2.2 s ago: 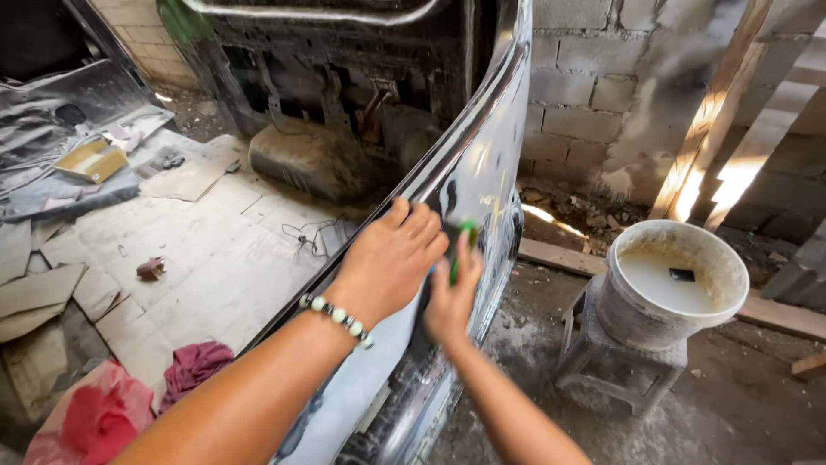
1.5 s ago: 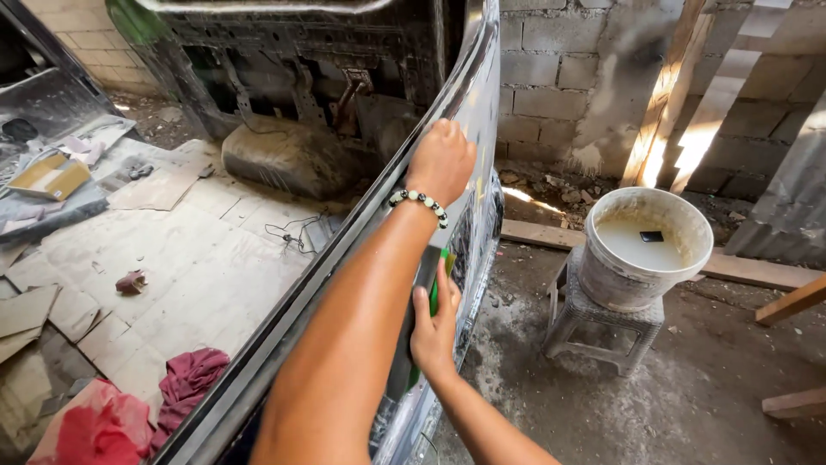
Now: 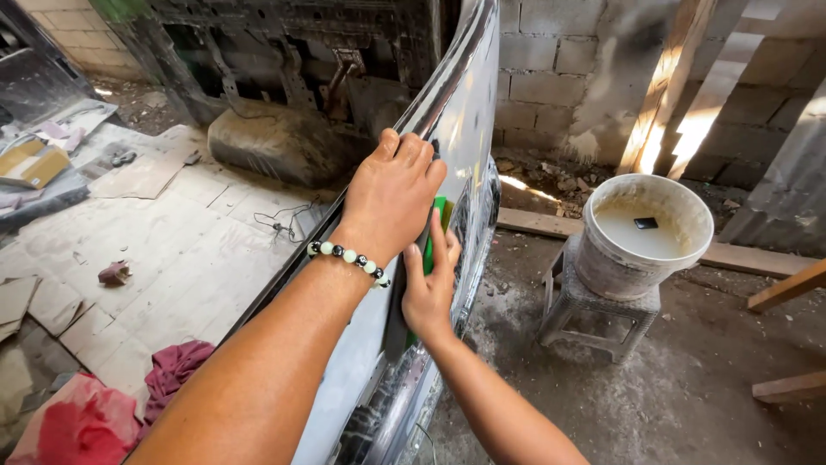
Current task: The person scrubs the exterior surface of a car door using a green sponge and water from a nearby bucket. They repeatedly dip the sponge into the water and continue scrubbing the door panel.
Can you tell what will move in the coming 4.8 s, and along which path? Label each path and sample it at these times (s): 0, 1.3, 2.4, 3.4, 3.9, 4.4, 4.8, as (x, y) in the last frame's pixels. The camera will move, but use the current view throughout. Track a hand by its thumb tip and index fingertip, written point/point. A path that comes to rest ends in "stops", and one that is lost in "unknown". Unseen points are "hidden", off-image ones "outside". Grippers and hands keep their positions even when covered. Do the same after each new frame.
green sanding block with dark sandpaper: (423, 265) (441, 227) (431, 260) (447, 252) (418, 293) (448, 239) (448, 236)
right hand: (420, 235)/(445, 200) (435, 192)/(462, 163) (416, 245)/(439, 210) (450, 218)/(472, 200) (413, 277)/(436, 243) (447, 217)/(467, 197) (452, 209)/(468, 187)

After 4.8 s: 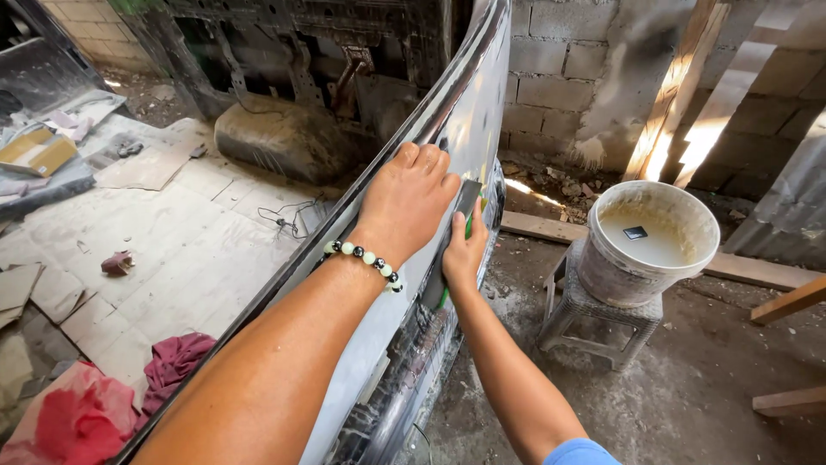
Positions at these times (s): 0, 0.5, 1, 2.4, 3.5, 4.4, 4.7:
green sanding block with dark sandpaper: (453, 240) (430, 290) (445, 258) (421, 263) (429, 258) (442, 233) (426, 279)
right hand: (458, 215)/(474, 193) (433, 254)/(458, 229) (439, 235)/(462, 209) (421, 223)/(446, 190) (437, 220)/(461, 188) (437, 208)/(463, 178) (418, 254)/(445, 221)

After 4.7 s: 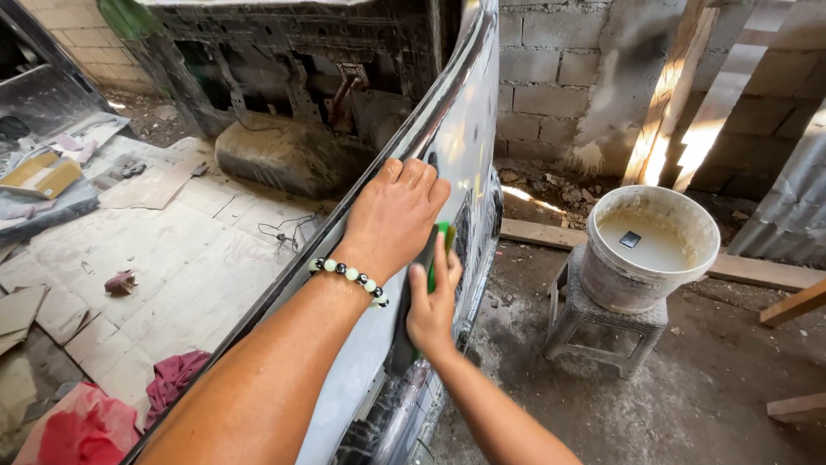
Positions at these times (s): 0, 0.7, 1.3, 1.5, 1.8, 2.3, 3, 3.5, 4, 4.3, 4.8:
green sanding block with dark sandpaper: (423, 291) (431, 277) (428, 274) (455, 224) (443, 255) (455, 217) (396, 339) (390, 351) stops
left hand: (427, 206)/(428, 185) (435, 206)/(428, 186) (428, 217)/(425, 198) (421, 220)/(424, 204) (426, 216)/(426, 196) (435, 217)/(453, 182) (436, 271)/(481, 228) (415, 286)/(434, 245) (412, 288)/(426, 255) (412, 289)/(443, 246) (421, 285)/(425, 261)
right hand: (415, 266)/(441, 233) (425, 257)/(451, 229) (424, 244)/(449, 215) (459, 195)/(480, 173) (439, 229)/(462, 204) (452, 187)/(466, 171) (405, 289)/(428, 257) (411, 245)/(434, 204) (401, 299)/(416, 263) (422, 237)/(459, 207) (439, 306)/(425, 286)

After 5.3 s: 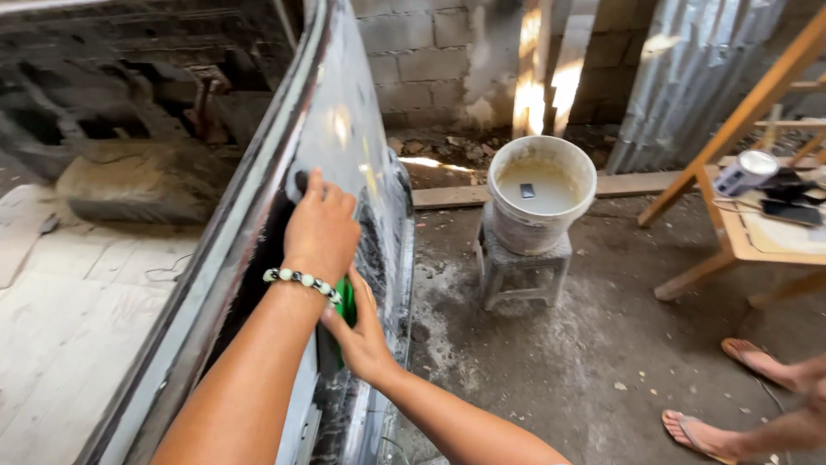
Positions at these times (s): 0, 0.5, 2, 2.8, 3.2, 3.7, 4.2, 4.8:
green sanding block with dark sandpaper: (338, 310) (445, 221) (521, 229) (578, 174) (554, 117) (494, 203) (467, 214) (401, 188)
small blue sponge: hidden hidden (513, 192) (540, 107) hidden hidden hidden (387, 226)
left hand: (344, 239)/(341, 223) (377, 204)/(371, 191) (520, 187)/(500, 188) (540, 114)/(542, 103) (537, 128)/(537, 101) (405, 157)/(410, 118) (392, 174)/(390, 152) (379, 217)/(380, 187)
right hand: (322, 316)/(350, 266) (448, 218)/(447, 202) (507, 218)/(501, 227) (573, 142)/(562, 167) (555, 100)/(568, 86) (509, 183)/(508, 170) (475, 182)/(463, 174) (393, 157)/(407, 133)

